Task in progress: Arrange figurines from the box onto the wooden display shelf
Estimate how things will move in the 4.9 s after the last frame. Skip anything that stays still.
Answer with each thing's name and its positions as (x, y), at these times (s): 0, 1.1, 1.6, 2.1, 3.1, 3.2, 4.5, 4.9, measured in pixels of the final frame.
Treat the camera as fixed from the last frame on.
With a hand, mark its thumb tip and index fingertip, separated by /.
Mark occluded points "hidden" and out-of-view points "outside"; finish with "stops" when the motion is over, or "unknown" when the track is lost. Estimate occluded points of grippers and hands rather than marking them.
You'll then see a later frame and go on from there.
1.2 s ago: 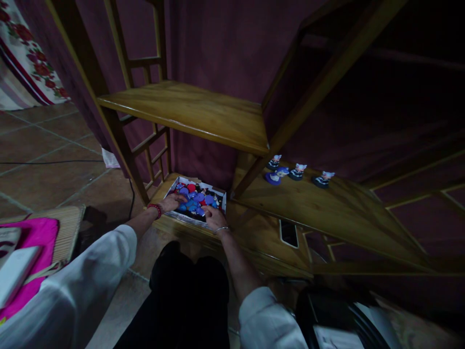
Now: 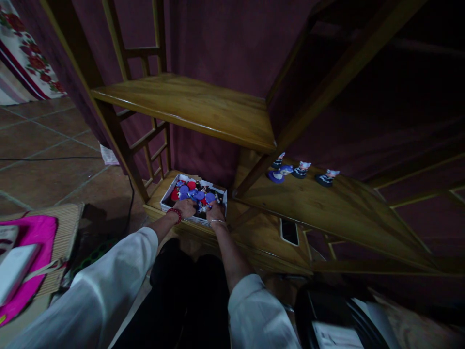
small white and blue figurine: hidden (208, 206) (208, 207) (208, 206) (207, 207) (208, 207) (215, 227) (221, 274)
round purple figurine base: hidden hidden hidden hidden hidden hidden (194, 219) (202, 281)
left hand: (193, 210)/(197, 209) (190, 203)/(194, 189) (189, 204)/(193, 201) (189, 202)/(190, 203) (188, 197)/(189, 193) (188, 196)/(189, 194) (206, 236)/(211, 228) (204, 301)/(206, 262)

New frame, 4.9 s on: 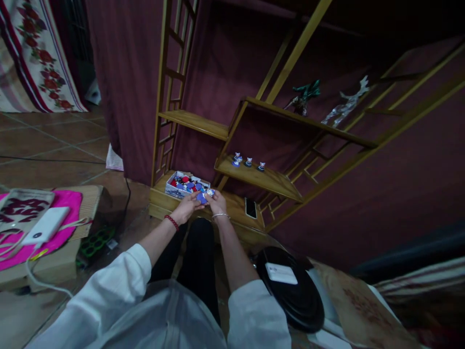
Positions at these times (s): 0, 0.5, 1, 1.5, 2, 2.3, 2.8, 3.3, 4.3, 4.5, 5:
round purple figurine base: (201, 198) (204, 200) (204, 198) (203, 198) (202, 196) (205, 197) (205, 199) (201, 204) (206, 209) (206, 207) (206, 202)
left hand: (203, 202)/(203, 192) (204, 204)/(204, 194) (204, 202)/(206, 195) (204, 201)/(206, 195) (202, 197)/(204, 195) (202, 197)/(205, 196) (203, 198)/(206, 198) (201, 203)/(204, 202) (205, 209)/(208, 205) (206, 208)/(209, 202) (205, 203)/(209, 199)
right hand: (205, 194)/(207, 191) (208, 196)/(210, 192) (210, 198)/(211, 192) (208, 197)/(210, 191) (207, 195)/(207, 189) (207, 195)/(208, 189) (208, 196)/(208, 191) (204, 201)/(204, 195) (208, 208)/(206, 200) (209, 206)/(206, 196) (209, 201)/(206, 192)

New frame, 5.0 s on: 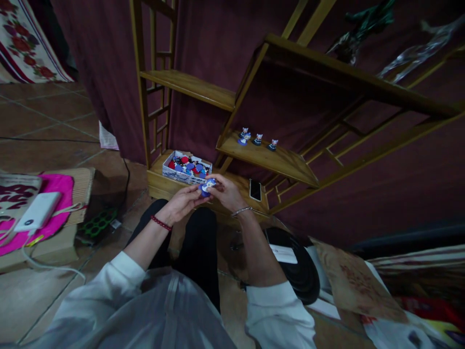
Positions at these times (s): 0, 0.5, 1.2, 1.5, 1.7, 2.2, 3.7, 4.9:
small white and blue figurine: (209, 183) (214, 184) (218, 180) (220, 180) (224, 179) (234, 187) (223, 183) (238, 186)
round purple figurine base: (205, 191) (209, 191) (212, 187) (215, 187) (218, 186) (228, 193) (218, 192) (233, 194)
left hand: (203, 193)/(208, 188) (210, 194)/(213, 186) (210, 188)/(214, 183) (211, 186)/(217, 182) (214, 187)/(219, 183) (226, 193)/(228, 186) (220, 195)/(227, 189) (234, 196)/(241, 190)
right hand: (208, 190)/(204, 179) (212, 190)/(210, 182) (217, 188)/(214, 171) (220, 186)/(217, 170) (222, 187)/(219, 171) (231, 192)/(230, 175) (219, 191)/(217, 186) (234, 193)/(231, 185)

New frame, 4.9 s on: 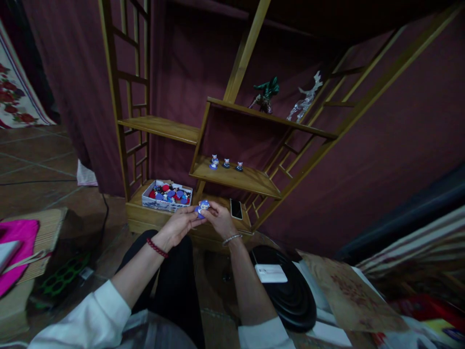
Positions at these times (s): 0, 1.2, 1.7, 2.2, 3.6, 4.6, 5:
small white and blue figurine: (204, 206) (229, 176) (226, 171) (228, 169) (233, 161) (226, 172) (226, 174)
round purple figurine base: (201, 213) (227, 181) (223, 175) (226, 173) (228, 165) (221, 177) (222, 179)
left hand: (201, 215)/(206, 209) (223, 181)/(225, 177) unknown
right hand: (201, 212)/(199, 206) (225, 182)/(226, 178) (223, 176)/(224, 174) (225, 173)/(227, 172) (228, 166)/(229, 165) (223, 175)/(221, 171) (224, 177)/(222, 171)

